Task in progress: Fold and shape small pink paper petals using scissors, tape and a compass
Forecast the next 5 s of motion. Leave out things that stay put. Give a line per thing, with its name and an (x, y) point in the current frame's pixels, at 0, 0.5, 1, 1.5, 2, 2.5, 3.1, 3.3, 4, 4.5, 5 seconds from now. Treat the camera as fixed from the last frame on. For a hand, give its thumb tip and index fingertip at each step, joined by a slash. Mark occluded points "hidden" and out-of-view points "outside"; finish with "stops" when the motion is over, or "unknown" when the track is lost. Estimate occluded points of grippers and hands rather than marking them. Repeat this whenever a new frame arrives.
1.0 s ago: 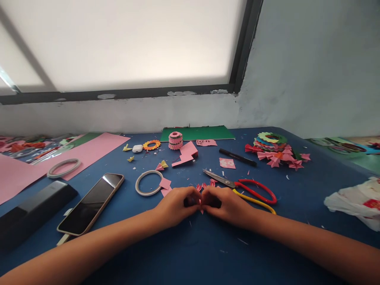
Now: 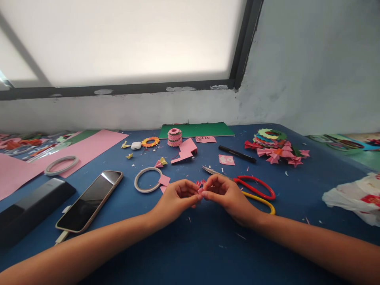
left hand: (206, 196)/(201, 193) (204, 194)/(203, 197) (205, 197)/(205, 198) (202, 194)/(201, 193) (198, 189)/(198, 188) (200, 194)/(198, 188) (201, 195)/(197, 191) (200, 195)/(197, 190) (198, 195)/(200, 194) (198, 197)/(203, 197) (199, 201)/(200, 205)
right hand: (201, 193)/(206, 189) (202, 192)/(203, 189) (201, 190)/(204, 193) (205, 188)/(203, 188) (205, 191)/(205, 191) (203, 197)/(199, 193) (202, 197)/(198, 193) (202, 195)/(199, 194) (202, 199)/(198, 196) (205, 199)/(197, 198) (209, 202)/(203, 203)

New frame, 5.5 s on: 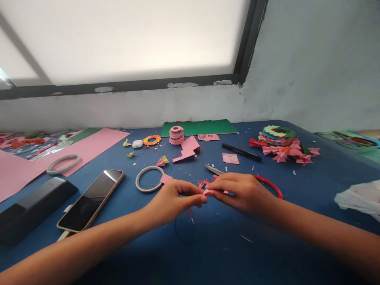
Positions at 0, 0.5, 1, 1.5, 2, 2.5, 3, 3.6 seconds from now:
folded pink paper petal: (206, 193) (206, 191) (206, 190) (203, 210) (216, 179) (215, 176) (211, 173) (211, 179)
folded pink paper petal: (201, 184) (201, 184) (201, 184) (201, 184) (201, 184) (201, 183) (197, 188) (190, 197)
folded pink paper petal: (207, 182) (207, 182) (207, 182) (207, 182) (207, 182) (206, 183) (207, 181) (197, 194)
left hand: (207, 199)/(210, 201) (208, 199)/(213, 201) (209, 195)/(215, 203) (202, 214)/(198, 229) (199, 199)/(202, 197) (202, 187)/(207, 182) (214, 186)/(209, 182) (200, 184)/(199, 193)
right hand: (211, 196)/(204, 195) (207, 192)/(202, 195) (210, 193)/(200, 194) (208, 215)/(198, 211) (220, 183)/(213, 185) (215, 176)/(213, 182) (210, 172)/(210, 177) (210, 178)/(209, 184)

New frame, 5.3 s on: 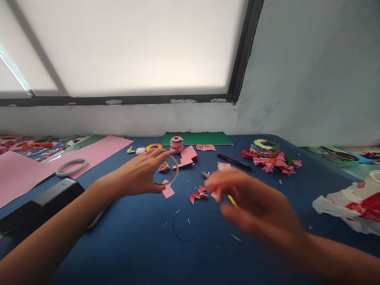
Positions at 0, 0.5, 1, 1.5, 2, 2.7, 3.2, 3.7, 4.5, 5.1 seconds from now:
scissors with red and yellow handles: (232, 198) (232, 198) (232, 198) (237, 193) (231, 182) (229, 194) (240, 179) (236, 188) stops
white tape roll: (166, 170) (189, 176) (193, 187) (177, 188) (172, 173) (187, 184) (163, 155) (177, 164) (175, 163) (174, 160)
left hand: (164, 185)/(174, 155) (187, 179)/(187, 166) (192, 187)/(196, 178) (191, 189)/(194, 173) (181, 179)/(182, 180) (200, 189)/(197, 198) (172, 157)/(176, 159) (193, 182)/(197, 185) (187, 182)/(190, 184) (182, 170)/(189, 178)

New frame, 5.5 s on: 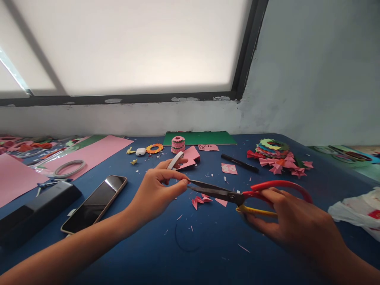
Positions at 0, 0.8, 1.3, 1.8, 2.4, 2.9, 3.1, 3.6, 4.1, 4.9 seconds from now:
scissors with red and yellow handles: (248, 199) (246, 197) (247, 193) (249, 211) (245, 224) (246, 262) (248, 264) (250, 272) stops
white tape roll: (175, 163) (177, 164) (168, 154) (160, 172) (177, 208) (154, 205) (153, 205) (155, 213) (154, 217) (157, 222)
left hand: (189, 180)/(193, 182) (192, 178)/(194, 183) (182, 165)/(186, 167) (170, 176)/(169, 190) (174, 220)/(174, 180) (171, 220)/(176, 194) (170, 222)/(174, 198) (174, 231)/(178, 213) (173, 230)/(179, 224) (176, 238)/(182, 233)
right hand: (246, 205)/(254, 196) (247, 206)/(254, 190) (247, 205)/(253, 186) (251, 215)/(236, 217) (260, 230)/(237, 236) outside/(249, 278) outside/(251, 282) outside outside (233, 275)/outside

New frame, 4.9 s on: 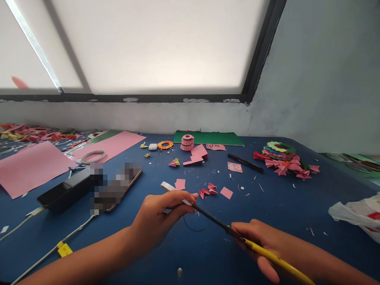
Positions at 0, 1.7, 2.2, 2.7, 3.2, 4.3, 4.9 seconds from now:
scissors with red and yellow handles: (246, 241) (253, 216) (251, 217) (250, 218) (250, 218) (246, 205) (242, 210)
white tape roll: (176, 194) (177, 194) (189, 209) (195, 218) (196, 221) (164, 179) (170, 191)
left hand: (191, 206)/(195, 203) (187, 219)/(195, 200) (199, 242)/(200, 202) (206, 255)/(208, 213) (207, 257)/(211, 216) (181, 195)/(187, 190) (196, 215)/(199, 218)
right hand: (234, 242)/(250, 255) (243, 234)/(254, 222) (247, 224)/(267, 214) (252, 213)/(262, 213) (253, 210)/(262, 214) (246, 208)/(258, 205) (243, 213)/(253, 211)

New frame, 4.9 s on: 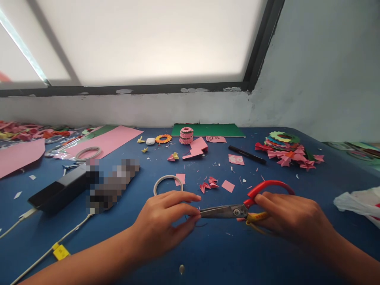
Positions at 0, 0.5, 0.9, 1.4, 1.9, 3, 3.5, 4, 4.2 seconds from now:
scissors with red and yellow handles: (249, 211) (253, 175) (251, 166) stops
white tape roll: (168, 188) (171, 178) (172, 181) stops
folded pink paper petal: (213, 180) (213, 180) (213, 180) (213, 180) (213, 180) (212, 178) (211, 168) stops
small piece of white tape: (199, 211) (201, 205) (204, 199) (209, 197) (213, 193) (206, 172) (207, 169) hidden hidden
left hand: (196, 214)/(200, 217) (200, 201)/(198, 196) (205, 193)/(219, 203) (208, 195)/(215, 204) (213, 187)/(216, 196) (207, 168)/(207, 169) (209, 167)/(208, 166) (216, 168)/(213, 166) (217, 167)/(216, 168)
right hand: (246, 210)/(257, 206) (245, 181)/(254, 177) (236, 177)/(235, 176) (213, 200)/(207, 197) (217, 196)/(218, 198) (213, 175)/(214, 169) (213, 165)/(218, 161) (215, 164)/(224, 159) (216, 165)/(225, 161)

